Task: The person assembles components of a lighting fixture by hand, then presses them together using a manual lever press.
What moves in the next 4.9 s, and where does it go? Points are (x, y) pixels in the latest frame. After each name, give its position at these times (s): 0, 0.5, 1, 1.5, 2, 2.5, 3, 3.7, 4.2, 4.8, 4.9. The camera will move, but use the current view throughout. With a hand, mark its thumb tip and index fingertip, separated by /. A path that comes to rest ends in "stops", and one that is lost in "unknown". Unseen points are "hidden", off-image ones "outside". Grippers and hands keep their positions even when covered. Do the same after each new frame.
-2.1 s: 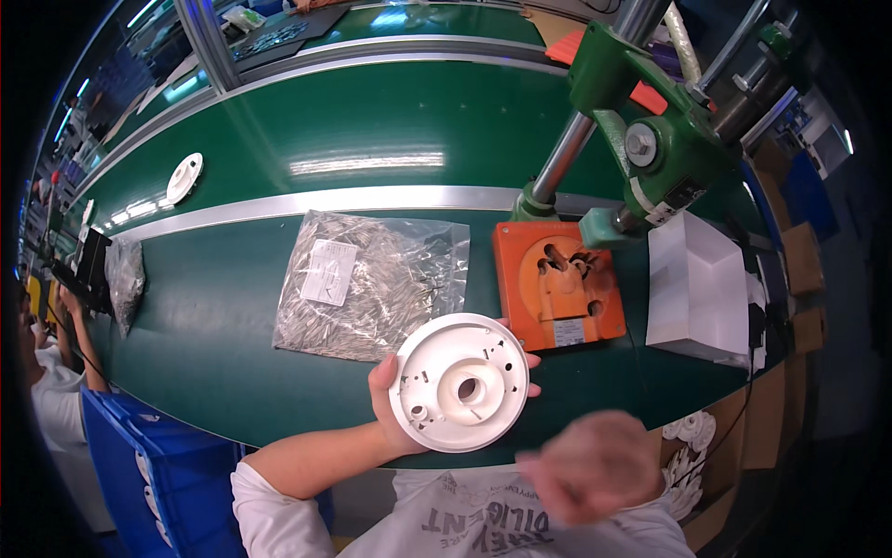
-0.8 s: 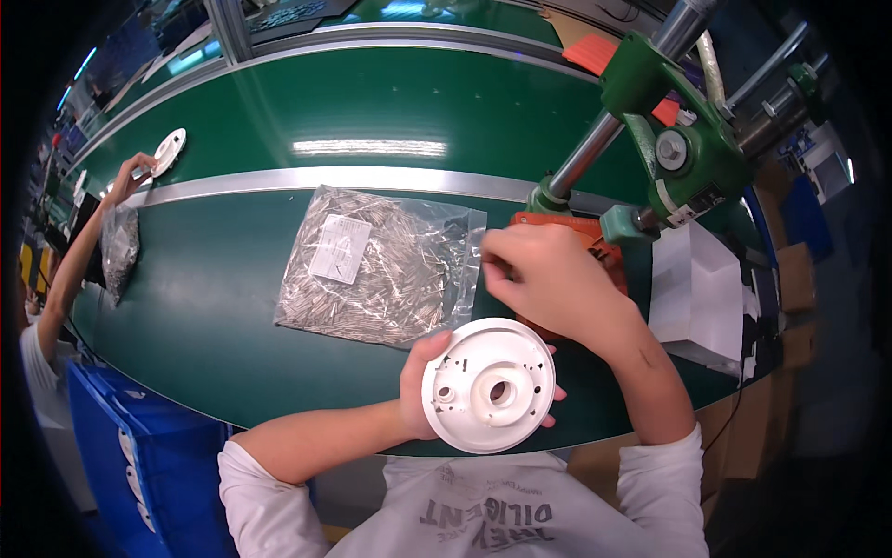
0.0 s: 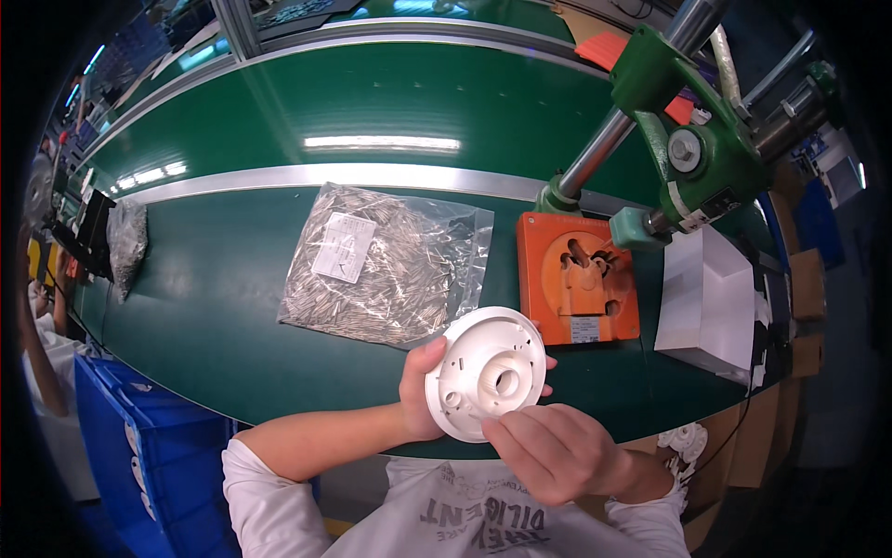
white round plastic housing: (485, 374) (485, 375) (488, 378) (493, 386) (499, 433) (578, 357) (592, 290) (593, 283) (572, 279) (582, 281) (582, 281)
left hand: (437, 330)/(535, 328) (437, 334)/(530, 326) (452, 351)/(532, 335) (455, 317)/(534, 344) (510, 357)/(545, 395) (489, 340)/(552, 380) (482, 347)/(543, 377) (481, 358)/(538, 379) (472, 360)/(533, 372) (485, 380)/(509, 363) (477, 387)/(497, 355)
right hand: (511, 443)/(496, 424) (507, 442)/(496, 422) (502, 440)/(493, 421) (538, 381)/(558, 331) (534, 401)/(516, 375) (620, 338)/(610, 320) (635, 302)/(632, 289) (591, 337)/(659, 266) (558, 338)/(616, 248) (742, 112)/(717, 92) (729, 61)/(674, 54)

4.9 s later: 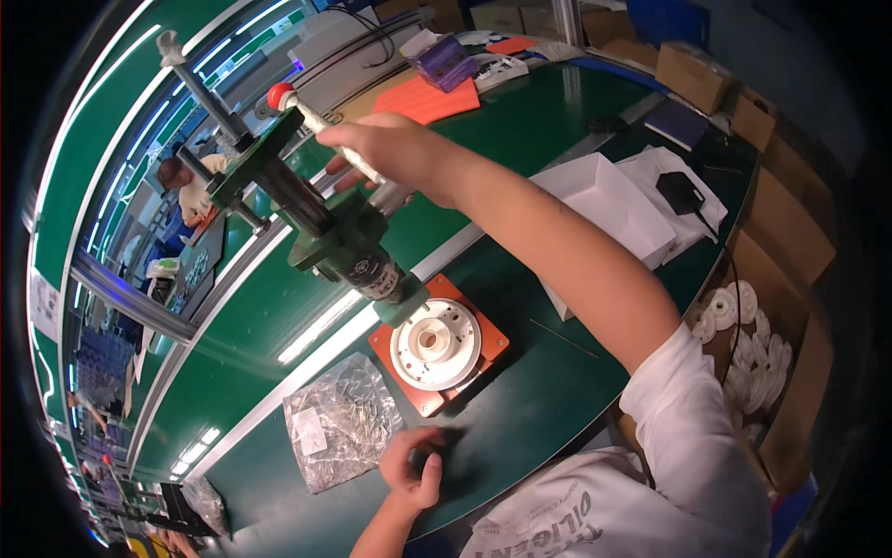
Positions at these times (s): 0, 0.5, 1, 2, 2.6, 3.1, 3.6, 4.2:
press lever with red knob: (330, 137) (494, 167) (513, 256) (387, 100) (329, 147) stops
left hand: (438, 460)/(441, 428) (457, 448)/(417, 392) (468, 450)/(420, 391) (460, 449)/(413, 391) (451, 449)/(410, 393) (455, 447)/(411, 392) (459, 448)/(414, 391) (467, 450)/(421, 390)
right hand: (317, 133)/(330, 145) (464, 191)/(452, 156) (549, 317)/(543, 304) (455, 31)/(412, 34) (491, 189)/(490, 191) (572, 249)/(561, 241) (468, 321)/(466, 305) (466, 319)/(468, 302)

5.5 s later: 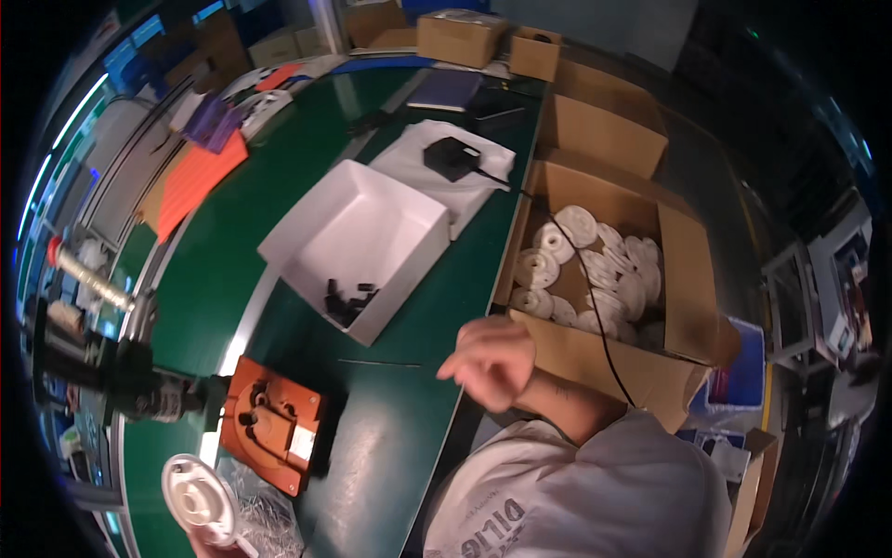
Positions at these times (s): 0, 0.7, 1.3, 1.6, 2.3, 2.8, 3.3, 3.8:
white round plastic housing: (199, 499) (162, 445) (166, 456) stops
white round plastic housing: hidden hidden (468, 443) (363, 516) (323, 524) (323, 517) (315, 522) (315, 523)
left hand: (185, 524)/(185, 504) (152, 469)/(155, 459) (354, 526)/(420, 451) (301, 525)/(370, 456) (268, 529)/(322, 468) (264, 527)/(319, 462) (277, 544)/(306, 467) (277, 552)/(314, 465)
right hand: (463, 360)/(445, 373) (540, 273)/(546, 272) (488, 412)/(447, 394) (298, 467)/(277, 453) (276, 487)/(270, 485) (297, 483)/(280, 485) (361, 516)/(342, 513) (355, 514)/(347, 513)

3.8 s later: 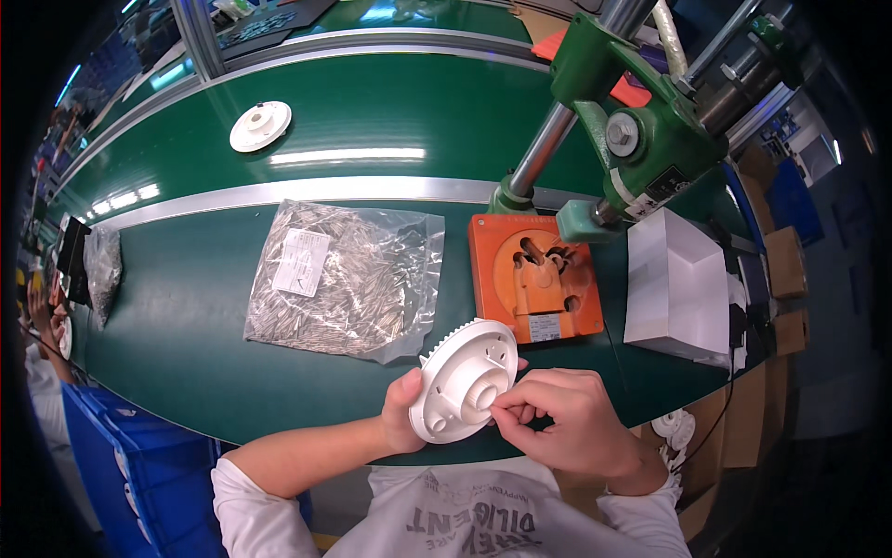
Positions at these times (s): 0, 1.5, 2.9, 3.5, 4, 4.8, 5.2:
white round plastic housing: (464, 381) (464, 379) (478, 411) (490, 411) (476, 399) (472, 385) (473, 387)
thin metal pin: (489, 407) (488, 404) (483, 445) (495, 442) hidden hidden hidden
left hand: (409, 360)/(507, 339) (407, 354)/(498, 342) (439, 342)/(538, 368) (458, 349)/(541, 377) (436, 331)/(533, 365) (419, 333)/(495, 339) (424, 337)/(504, 339)
right hand: (501, 415)/(506, 410) (497, 411)/(499, 404) (445, 244)/(431, 235) (414, 277)/(408, 272) (449, 314)/(447, 299) (483, 437)/(471, 425) (491, 437)/(474, 426)

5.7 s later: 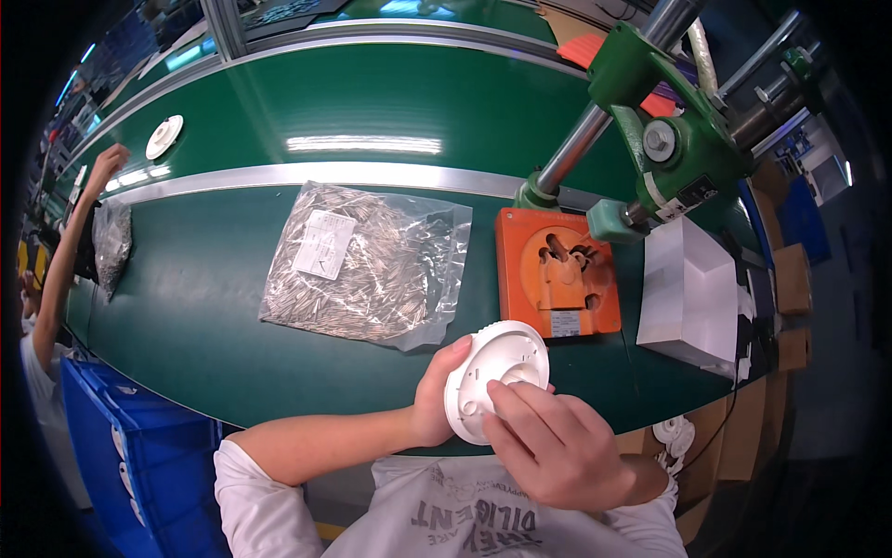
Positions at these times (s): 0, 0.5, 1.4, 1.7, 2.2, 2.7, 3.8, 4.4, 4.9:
white round plastic housing: (496, 381) (496, 383) (539, 398) (541, 326) (548, 285) (551, 272) (567, 277) stops
small black plastic insert: hidden hidden hidden hidden hidden hidden hidden (694, 312) (644, 302)
left hand: (461, 329)/(533, 343) (450, 328)/(526, 346) (493, 370)/(499, 359) (489, 326)/(491, 321) (517, 301)/(495, 271) (522, 293)/(502, 237) (520, 325)/(500, 236) (515, 318)/(501, 235) (522, 323)/(508, 240)
right hand: (510, 433)/(500, 416) (493, 426)/(516, 390) (560, 351)/(554, 339) (611, 310)/(596, 299) (590, 292)/(584, 266) (591, 269)/(591, 243) (685, 276)/(687, 264) (688, 324)/(696, 316) (637, 312)/(647, 283)

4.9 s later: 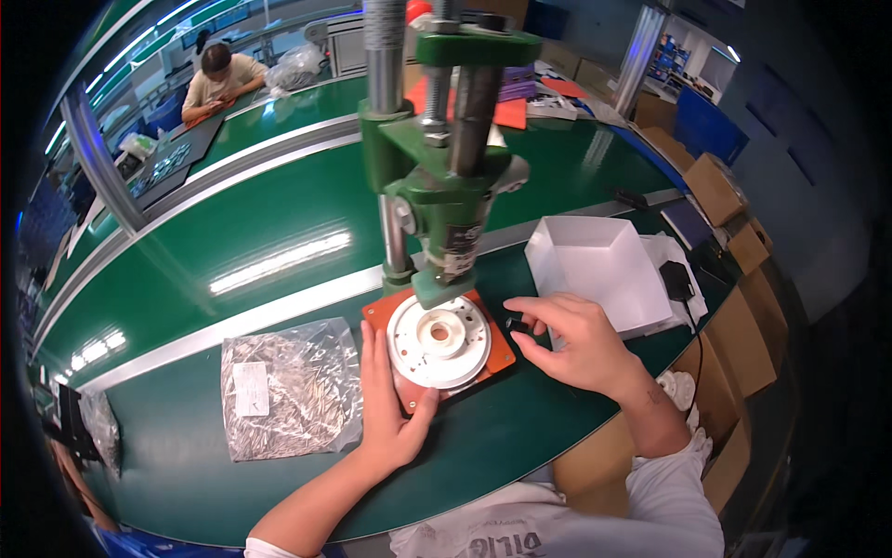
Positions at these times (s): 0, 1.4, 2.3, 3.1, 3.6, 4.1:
press lever with red knob: (449, 81) (449, 81) (449, 81) (631, 211) (545, 271) (539, 265)
small black plastic insert: (519, 326) (467, 314) stops
left hand: (428, 390)/(378, 330) (436, 394)/(387, 329) (435, 392)/(385, 329) (447, 391)/(383, 325) stops
right hand: (520, 337)/(512, 309) (492, 319)/(479, 306) (544, 131)/(532, 114) (594, 217)/(593, 181) (571, 285)/(564, 257) (535, 330)/(549, 292)

